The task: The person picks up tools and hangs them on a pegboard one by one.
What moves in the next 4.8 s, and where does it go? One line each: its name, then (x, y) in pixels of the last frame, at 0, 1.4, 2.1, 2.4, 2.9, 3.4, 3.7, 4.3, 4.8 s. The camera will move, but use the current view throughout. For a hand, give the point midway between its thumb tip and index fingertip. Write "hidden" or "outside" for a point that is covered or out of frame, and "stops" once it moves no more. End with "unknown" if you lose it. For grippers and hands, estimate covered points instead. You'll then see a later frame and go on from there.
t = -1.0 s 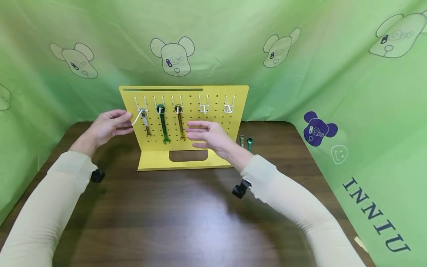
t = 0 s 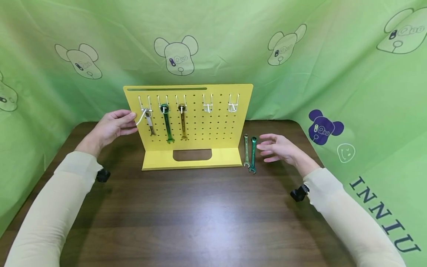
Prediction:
dark green ratchet wrench: (254, 155) (254, 155) (254, 155) (254, 154) (257, 154) (261, 155) (262, 155) (262, 156) (253, 150)
right hand: (270, 141) (265, 145) (264, 148) (264, 149) (265, 149) (268, 150) (267, 149) (267, 149) (261, 143)

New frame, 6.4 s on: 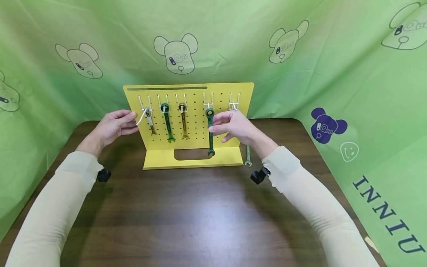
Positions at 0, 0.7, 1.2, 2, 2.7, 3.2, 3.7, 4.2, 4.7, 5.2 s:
dark green ratchet wrench: (211, 133) (208, 129) (208, 127) (208, 124) stops
right hand: (221, 127) (220, 124) (219, 123) (218, 121) (219, 118) (225, 120) (248, 129) (265, 141) (258, 144) (257, 145)

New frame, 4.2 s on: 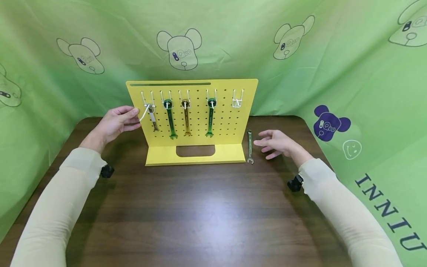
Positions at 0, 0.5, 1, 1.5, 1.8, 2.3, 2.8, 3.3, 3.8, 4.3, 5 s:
silver combination wrench: (250, 147) (250, 147) (255, 145) (257, 146) (257, 145) (256, 144) (259, 147) (261, 139) (246, 121) (239, 123) (236, 122)
right hand: (267, 138) (260, 141) (260, 142) (261, 143) (263, 142) (264, 143) (264, 145) (266, 141) (257, 131) (252, 128) (250, 126)

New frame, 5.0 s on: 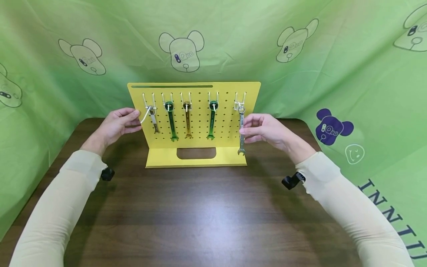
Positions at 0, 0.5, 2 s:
silver combination wrench: (242, 131) (241, 130) (237, 121)
right hand: (252, 130) (252, 129) (249, 120)

